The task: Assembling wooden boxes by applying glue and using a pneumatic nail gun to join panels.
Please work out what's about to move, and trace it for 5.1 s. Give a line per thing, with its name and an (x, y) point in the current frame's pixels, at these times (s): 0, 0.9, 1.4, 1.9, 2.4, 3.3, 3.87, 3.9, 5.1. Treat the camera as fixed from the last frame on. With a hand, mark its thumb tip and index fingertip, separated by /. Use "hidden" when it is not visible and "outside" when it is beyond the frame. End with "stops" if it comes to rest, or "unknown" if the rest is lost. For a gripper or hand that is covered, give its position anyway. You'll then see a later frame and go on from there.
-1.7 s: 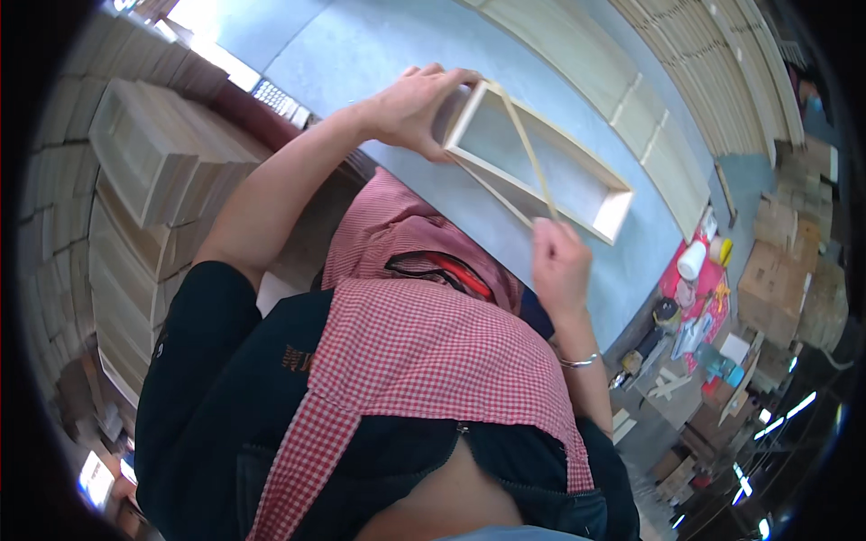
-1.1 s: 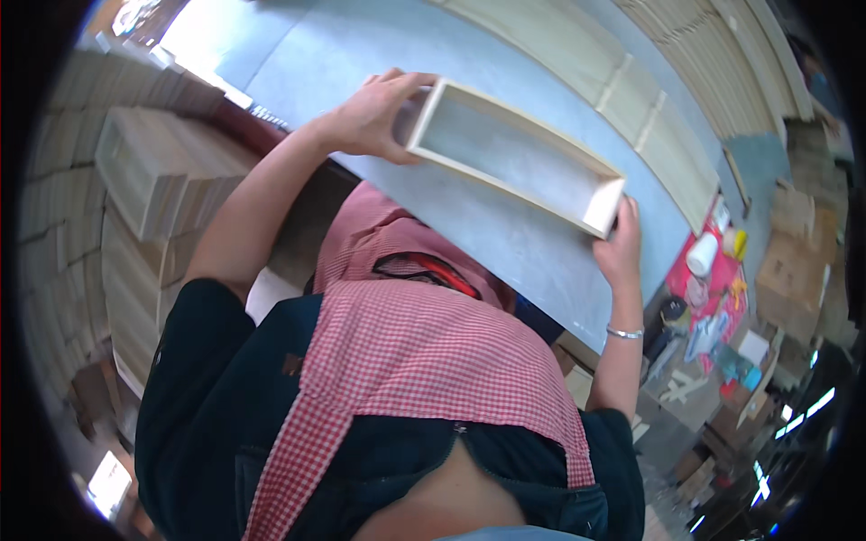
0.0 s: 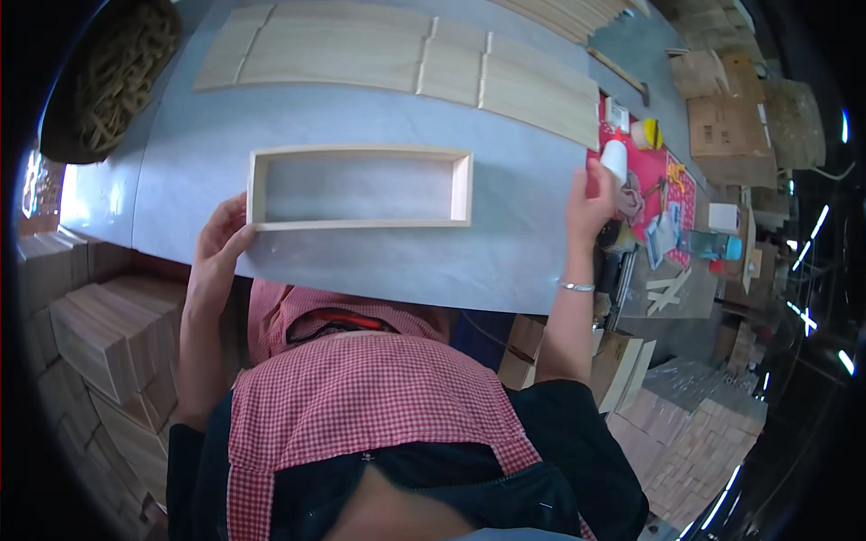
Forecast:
rectangular wooden box frame: (360, 188) (374, 173) (362, 163) (366, 172) (368, 178) (370, 175) hidden hidden (376, 168)
white glue bottle with red nozzle: (614, 160) (533, 178) (325, 230) (314, 201) (318, 166) (505, 197) (539, 231) (538, 237) (373, 270)
left hand: (253, 231)/(253, 197) (285, 222)/(267, 187) (291, 220)/(272, 188) (292, 222)/(274, 191) (292, 223)/(273, 191) (282, 223)/(266, 193) unknown
right hand: (575, 175)/(588, 163) (555, 189)/(569, 166) (346, 232)/(376, 175) (336, 196)/(374, 150) (340, 158)/(384, 123) (523, 187)/(552, 178) (553, 219)/(581, 211) (554, 226)/(581, 217) (412, 248)/(450, 213)

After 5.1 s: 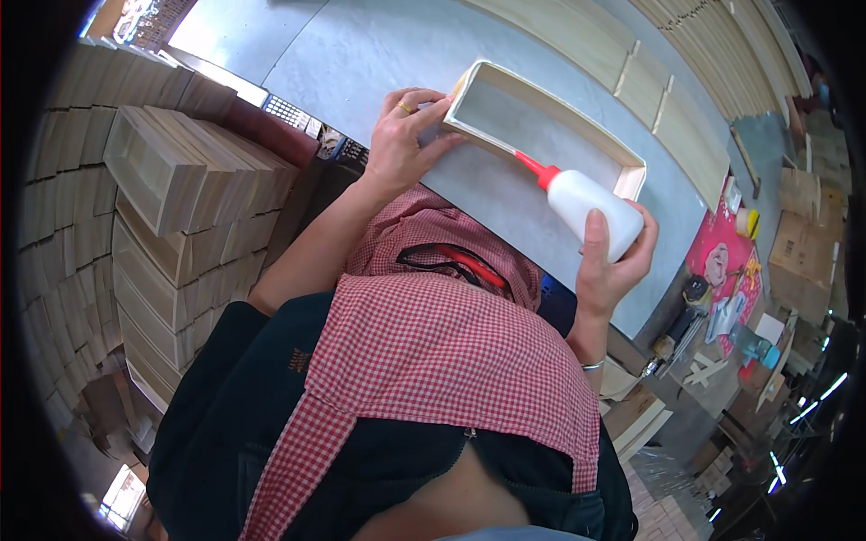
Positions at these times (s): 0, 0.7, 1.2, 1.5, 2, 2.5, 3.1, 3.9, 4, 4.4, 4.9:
rectangular wooden box frame: (548, 137) (547, 141) (551, 142) (538, 138) (524, 131) (523, 123) (535, 148) (535, 148) (535, 148) (518, 161) (524, 167)
white glue bottle with red nozzle: (589, 210) (663, 285) (724, 269) (718, 234) stops
flat wooden base panel: hidden hidden hidden hidden hidden (583, 408) (639, 447) (538, 132) (562, 120) (542, 122) (557, 133)
left hand: (456, 137)/(456, 103) (444, 135)/(444, 101) (422, 133)/(425, 102) (401, 130)/(403, 101) (390, 114)/(385, 86) (393, 100)/(385, 74) (405, 103)/(405, 71) (421, 93)/(433, 87) (420, 89)/(427, 78) (435, 139)/(432, 114) (438, 137)/(436, 114)
right hand: (593, 213)/(626, 201) (663, 287)/(681, 286) (708, 269)/(714, 283) (714, 231)/(715, 243) (717, 293)/(719, 295) (577, 386)/(560, 404) (614, 410)/(615, 435) (587, 215)/(610, 142) (613, 202)/(634, 132) (605, 195)/(616, 125) (622, 210)/(636, 144)

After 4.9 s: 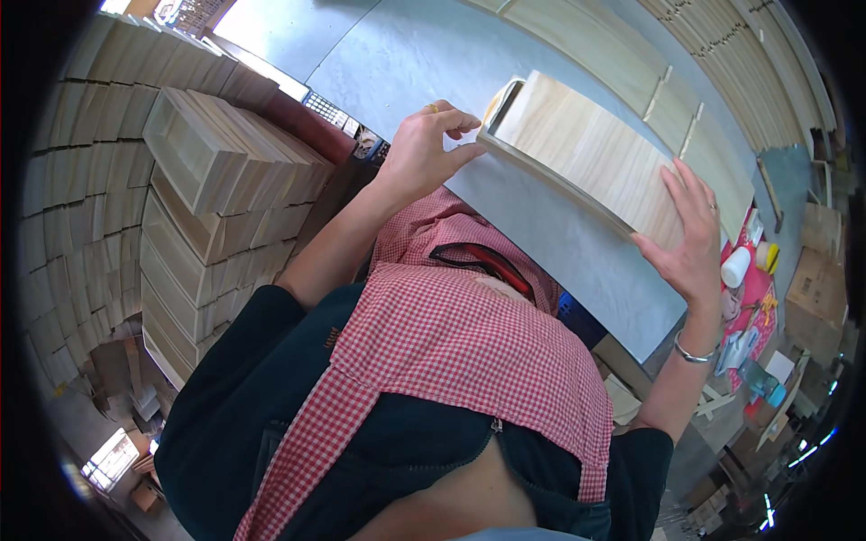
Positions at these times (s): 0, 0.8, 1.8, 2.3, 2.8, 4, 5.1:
rectangular wooden box frame: (555, 185) (546, 182) (568, 193) (565, 196) (573, 195) (523, 170) (577, 204)
flat wooden base panel: (589, 156) (572, 151) (592, 166) (592, 168) (603, 176) (567, 151) (591, 165)
yellow pneumatic nail gun: (700, 349) (700, 349) (700, 349) (700, 349) (703, 334) (691, 306) (676, 280)
left hand: (475, 149)/(475, 127) (476, 142)/(472, 126) (466, 136)/(463, 121) (456, 139)/(455, 119) (598, 211)/(607, 173) (621, 219)/(636, 183) (530, 161)/(557, 124)
right hand: (644, 236)/(663, 172) (616, 223)/(634, 167) (639, 252)/(641, 250) (634, 252)/(634, 254) (687, 348)/(703, 358) (669, 320)/(676, 319) (652, 299)/(666, 289)

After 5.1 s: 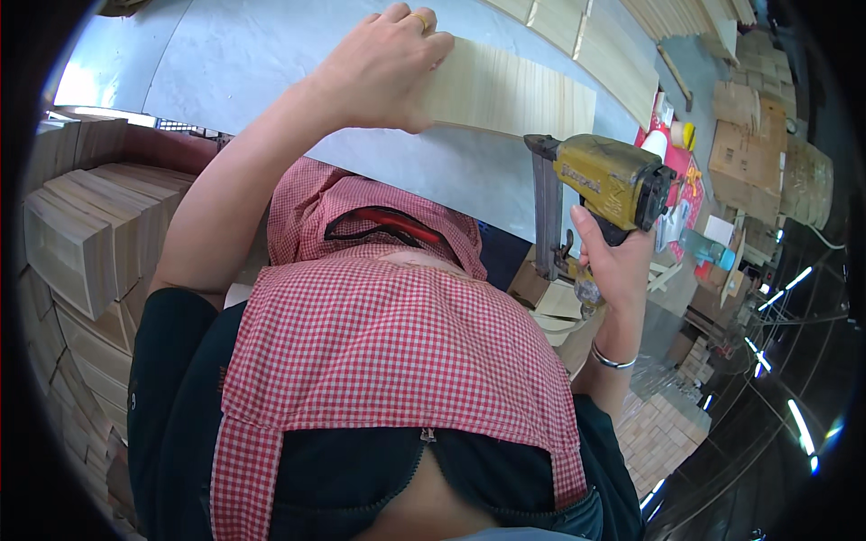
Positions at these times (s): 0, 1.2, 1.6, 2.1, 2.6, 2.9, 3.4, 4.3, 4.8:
rectangular wooden box frame: (467, 130) (430, 103) (441, 95) (429, 106) (481, 130) (491, 134) (401, 111) stops
tan rubber band: hidden (409, 89) (425, 90) (408, 91) (385, 82) hidden hidden hidden hidden
flat wooden base panel: (474, 85) (505, 82) (525, 82) (508, 82) (496, 91) (508, 98) (405, 104) (439, 80) (438, 82)
yellow pneumatic nail gun: (602, 187) (563, 167) (560, 158) (575, 163) (626, 237) (619, 241) (547, 137) (575, 218) (588, 212)
left hand: (402, 100)/(424, 51) (403, 113)/(424, 59) (423, 120)/(447, 60) (408, 123)/(429, 59) (523, 275)/(546, 250) (496, 69)/(503, 36) (351, 151)/(332, 111) outside outside
right hand: (581, 212)/(592, 196) (537, 205)/(552, 189) (533, 200)/(546, 180) (549, 205)/(565, 187) (605, 253)/(594, 257) (594, 253)/(584, 256) (521, 162)/(533, 142) (562, 242)/(584, 221) (564, 236)/(585, 211)

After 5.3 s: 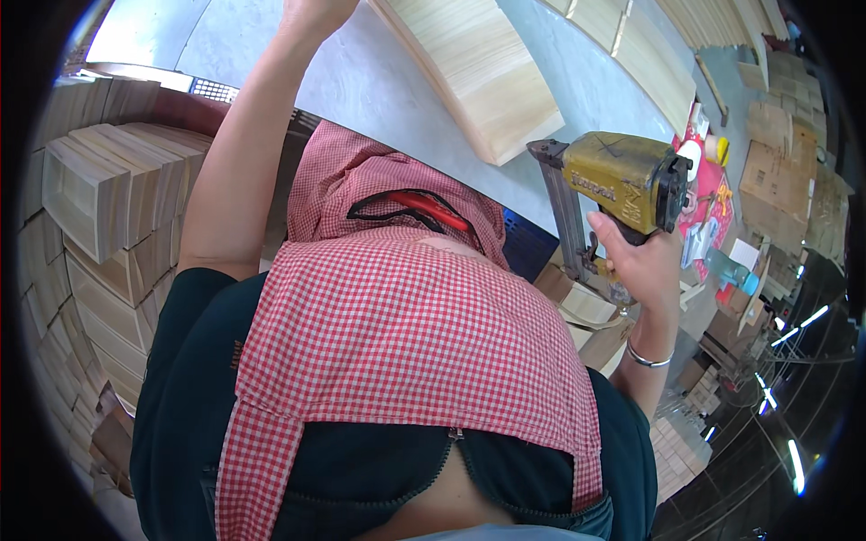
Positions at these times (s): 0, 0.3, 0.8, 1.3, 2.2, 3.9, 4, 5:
rectangular wooden box frame: (436, 84) (458, 98) (483, 92) (483, 92) (510, 111) (416, 72) (415, 71) (439, 64)
flat wooden base panel: (472, 65) (486, 70) (486, 64) (486, 66) (513, 73) (462, 47) (460, 45) (428, 28)
yellow pneumatic nail gun: (620, 187) (635, 202) (666, 192) (658, 175) (624, 156) (430, 62) (428, 60) (710, 197)
left hand: outside (417, 35)/outside (505, 85)/(513, 27) (503, 95)/(516, 25) (465, 84)/(479, 16) (422, 120)/(405, 4) (422, 120)/(404, 3) (336, 77)/(313, 50)
right hand: (593, 219)/(611, 197) (600, 230)/(621, 204) (635, 215)/(652, 204) (628, 206)/(636, 200) (595, 191)/(610, 189) (487, 152)/(526, 118) (487, 148)/(526, 114) (680, 217)/(691, 213)

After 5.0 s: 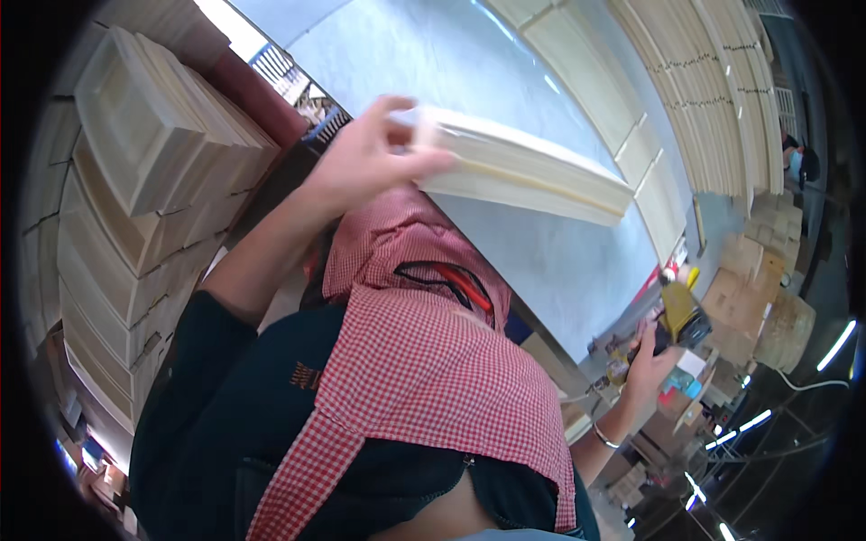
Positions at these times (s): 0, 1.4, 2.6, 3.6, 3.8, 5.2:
rectangular wooden box frame: (521, 176) (84, 206) hidden hidden hidden hidden
flat wooden base panel: (528, 145) (76, 201) hidden hidden hidden hidden
yellow pneumatic nail gun: (679, 319) hidden (631, 341) stops
grooved foldable wooden strip: (598, 133) (598, 133) (581, 115) (589, 137) (578, 116) (533, 149)
left hand: (448, 158)/(414, 109) (93, 257)/(88, 238) (257, 100)/(229, 49) (467, 46)/(472, 43) (455, 37)/(465, 33) (462, 158)/(479, 88)
right hand: (651, 329)/(659, 325) (610, 186)/(615, 170) (629, 209)/(634, 193) (629, 230)/(635, 227) (612, 217)/(618, 210) (544, 204)/(559, 200)

